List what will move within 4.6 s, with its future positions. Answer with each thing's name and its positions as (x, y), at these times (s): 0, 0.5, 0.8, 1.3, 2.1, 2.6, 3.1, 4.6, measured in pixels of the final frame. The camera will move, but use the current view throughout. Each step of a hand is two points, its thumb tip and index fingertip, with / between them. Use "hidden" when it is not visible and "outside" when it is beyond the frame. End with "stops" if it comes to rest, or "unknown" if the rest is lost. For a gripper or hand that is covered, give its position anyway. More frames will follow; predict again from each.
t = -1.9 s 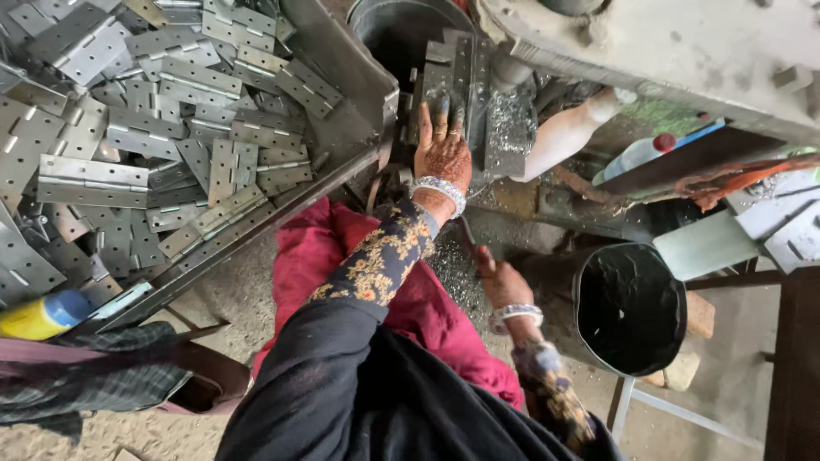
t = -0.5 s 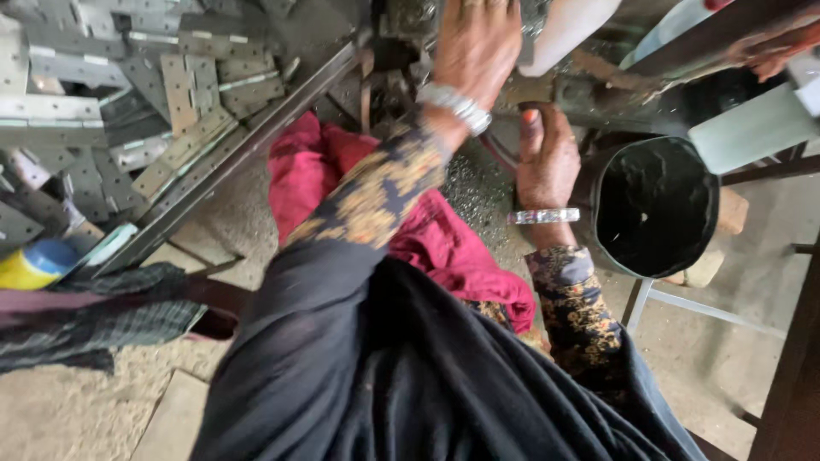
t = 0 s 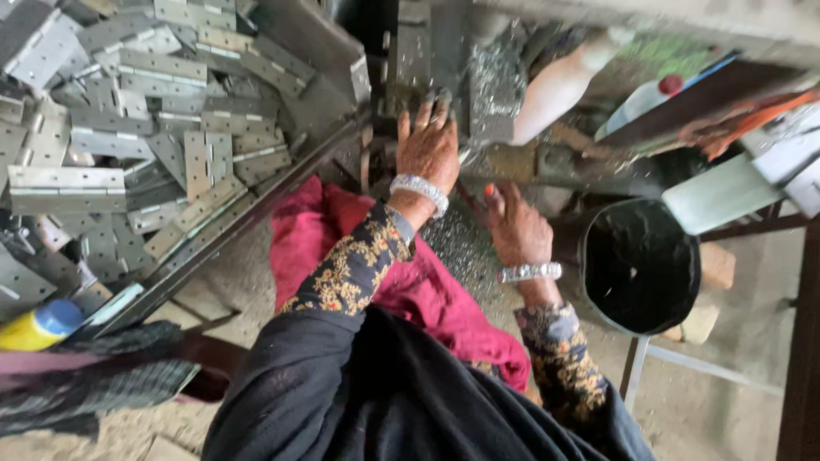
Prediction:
metal press lever handle: (474, 207) (480, 208) (471, 209) (476, 204) (479, 211) (491, 177) (488, 209) (473, 205)
steel hinge: (442, 79) (457, 66) (445, 64) (448, 53) (434, 52) hidden hidden hidden
steel hinge: (238, 118) (238, 118) (238, 118) (238, 118) (238, 118) (261, 94) (289, 91) (446, 47)
left hand: (455, 144)/(450, 123) (458, 106)/(449, 88) (455, 109)/(447, 95) (452, 101)/(446, 85) (446, 102)/(441, 79) (278, 106)/(271, 92) (288, 84)/(289, 86) (463, 114)/(452, 95)
right hand: (491, 191)/(504, 190) (490, 210)/(497, 214) (490, 215)/(504, 209) (494, 217)/(506, 218) (498, 226)/(508, 230) (518, 136)/(548, 127) (504, 195)/(525, 195) (483, 215)/(496, 225)

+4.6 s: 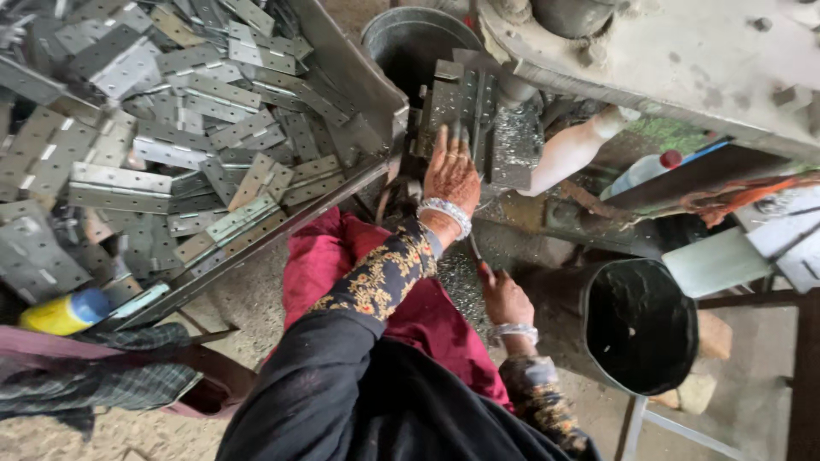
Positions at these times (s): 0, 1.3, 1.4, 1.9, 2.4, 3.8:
metal press lever handle: (477, 254) (478, 254) (482, 246) (485, 248) (490, 245) (478, 267)
steel hinge: (466, 115) (473, 118) (470, 116) (464, 136) (473, 132) (470, 118)
left hand: (475, 171)/(465, 153) (471, 153)/(468, 139) (470, 151)/(467, 136) (466, 178)/(464, 152) (488, 176)/(483, 166) (463, 156)/(464, 141)
right hand: (486, 263)/(496, 274) (491, 263)/(500, 268) (498, 259)/(506, 259) (510, 236)/(530, 225) (507, 226)/(526, 223) (490, 269)/(498, 275)

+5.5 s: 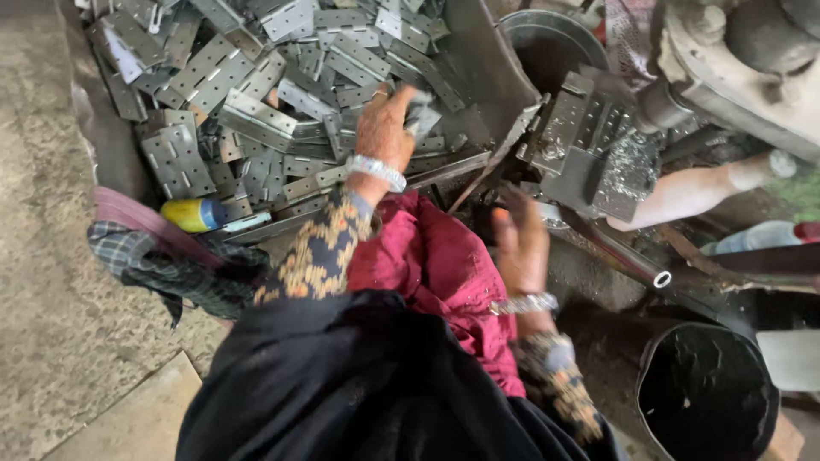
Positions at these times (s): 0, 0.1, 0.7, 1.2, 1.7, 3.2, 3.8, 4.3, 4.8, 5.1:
metal press lever handle: (615, 250) (615, 250) (584, 261) (557, 275) (564, 269) (561, 271) (576, 251) (589, 273) (573, 263) (553, 281)
steel hinge: (413, 115) (451, 147) (594, 142) (616, 111) (620, 110) (618, 115) (601, 123) (613, 143) (601, 141) (597, 147)
left hand: (410, 130)/(413, 103) (442, 147)/(434, 120) (578, 215)/(578, 200) (579, 180)/(569, 177) (578, 168)/(579, 155) (593, 147)/(596, 128) (580, 175)/(575, 146) (617, 187)/(613, 183) (587, 180)/(578, 177) (575, 192)/(568, 188)
right hand: (513, 206)/(520, 185) (489, 201)/(499, 185) (586, 271)/(599, 255) (557, 293)/(570, 293) (559, 290)/(577, 284) (554, 291)/(568, 295) (577, 277)/(588, 272) (575, 278)/(596, 275) (564, 282)/(585, 291) (551, 296)/(566, 309)

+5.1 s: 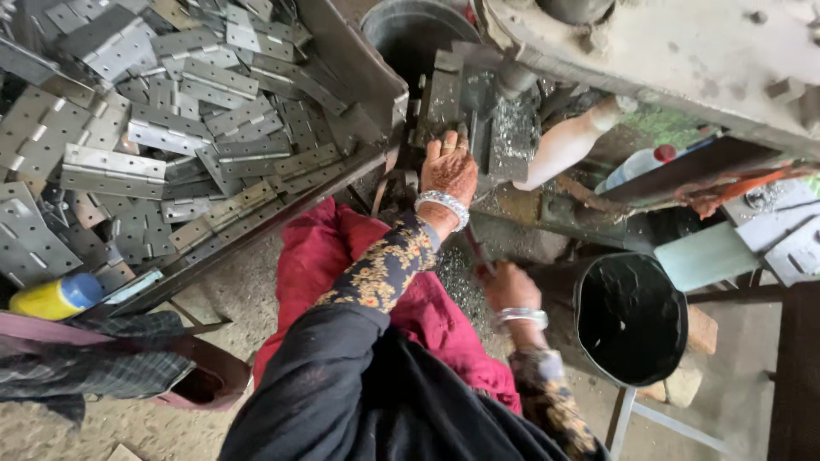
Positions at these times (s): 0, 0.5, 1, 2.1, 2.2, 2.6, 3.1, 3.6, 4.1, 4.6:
metal press lever handle: (477, 250) (478, 228) (482, 248) (486, 229) (490, 231) (486, 241) (481, 250) (479, 239) (489, 232) (480, 246)
steel hinge: (471, 115) (473, 94) (485, 89) hidden hidden hidden hidden hidden hidden hidden
steel hinge: (309, 170) (309, 170) (309, 170) (474, 87) (478, 85) (476, 95) (480, 83) (469, 74) (479, 74) (481, 87)
left hand: (470, 162)/(464, 160) (467, 147)/(463, 148) (479, 130)/(475, 119) (462, 137)/(466, 121) (470, 149)/(469, 141) (472, 159)/(464, 154) (473, 157)/(467, 147) (468, 145)/(468, 127) (472, 137)/(466, 124) (479, 119)/(474, 106)
right hand: (482, 263)/(500, 271) (482, 258)/(501, 266) (485, 260)/(502, 269) (487, 251)/(509, 249) (486, 251)/(509, 247) (481, 257)/(505, 262) (478, 265)/(495, 275) (480, 254)/(497, 265) (493, 261)/(507, 266) (487, 261)/(502, 271)

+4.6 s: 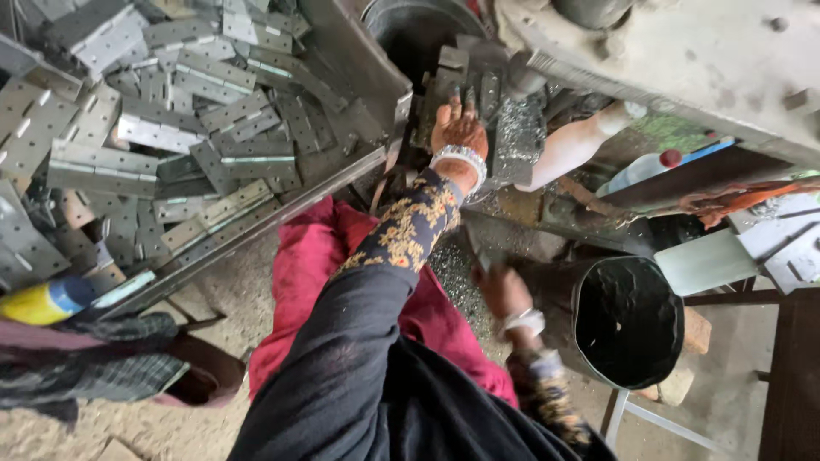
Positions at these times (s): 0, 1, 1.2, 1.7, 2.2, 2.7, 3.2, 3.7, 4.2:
metal press lever handle: (473, 250) (480, 232) (482, 231) (482, 232) (474, 239) (478, 251) (483, 221) (475, 254) (497, 229)
steel hinge: (479, 92) (481, 138) (474, 115) (478, 100) (474, 95) (478, 89) (470, 95) (465, 91) hidden
steel hinge: (300, 79) (300, 79) (300, 79) (300, 79) (300, 79) (300, 79) (300, 79) (300, 79) (318, 81)
left hand: (475, 123)/(470, 109) (473, 173)/(469, 162) (475, 158)/(467, 158) (469, 151)/(465, 147) (467, 138)/(463, 132) (467, 119)/(464, 102) (461, 135)/(464, 117) (462, 133)/(461, 119) (342, 98)/(345, 90)
right hand: (479, 265)/(494, 275) (484, 240)/(502, 246) (488, 235)/(503, 243) (498, 243)/(508, 265) (486, 254)/(494, 256) (491, 260)/(495, 269) (504, 219)/(518, 239) (481, 263)/(485, 279) (529, 200)/(553, 202)

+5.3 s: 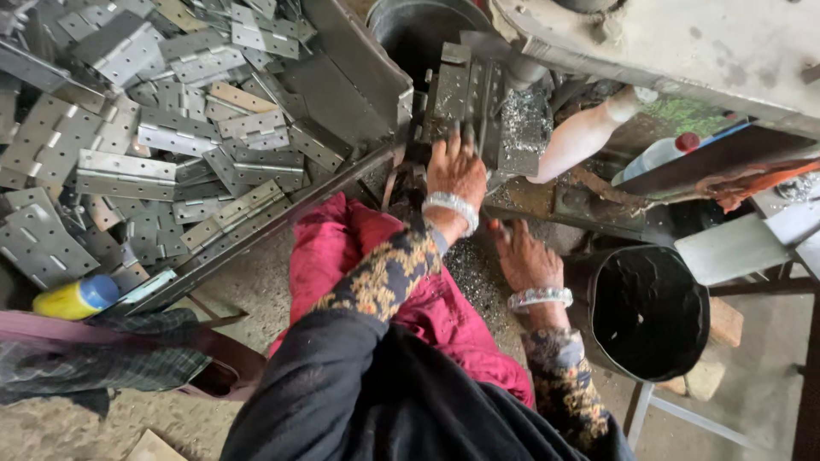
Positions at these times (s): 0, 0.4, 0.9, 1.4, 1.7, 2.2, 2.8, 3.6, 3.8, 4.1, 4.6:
metal press lever handle: (492, 230) (482, 245) (480, 240) (481, 232) (477, 239) (477, 238) (493, 236) (491, 222) (487, 222) (480, 241) (476, 247)
steel hinge: (482, 100) (479, 85) (473, 80) (474, 93) (473, 91) (475, 86) (474, 97) (473, 116) (469, 115) (471, 109) (469, 97)
left hand: (471, 166)/(472, 147) (474, 154)/(468, 146) (470, 146)/(468, 129) (466, 140)/(465, 121) (464, 143)/(464, 127) (462, 136)/(467, 113) (515, 144)/(515, 135) (475, 170)/(468, 162) (475, 161)/(468, 156) (474, 153)/(466, 146) (473, 148)/(473, 129)
right hand: (497, 227)/(514, 229) (488, 253)/(495, 258) (491, 247)/(503, 256) (495, 245)/(504, 249) (493, 249)/(503, 259) (491, 247)/(506, 250) (504, 219)/(521, 218) (500, 216)/(514, 210) (496, 207)/(510, 202) (487, 248)/(503, 255) (488, 247)/(494, 264)

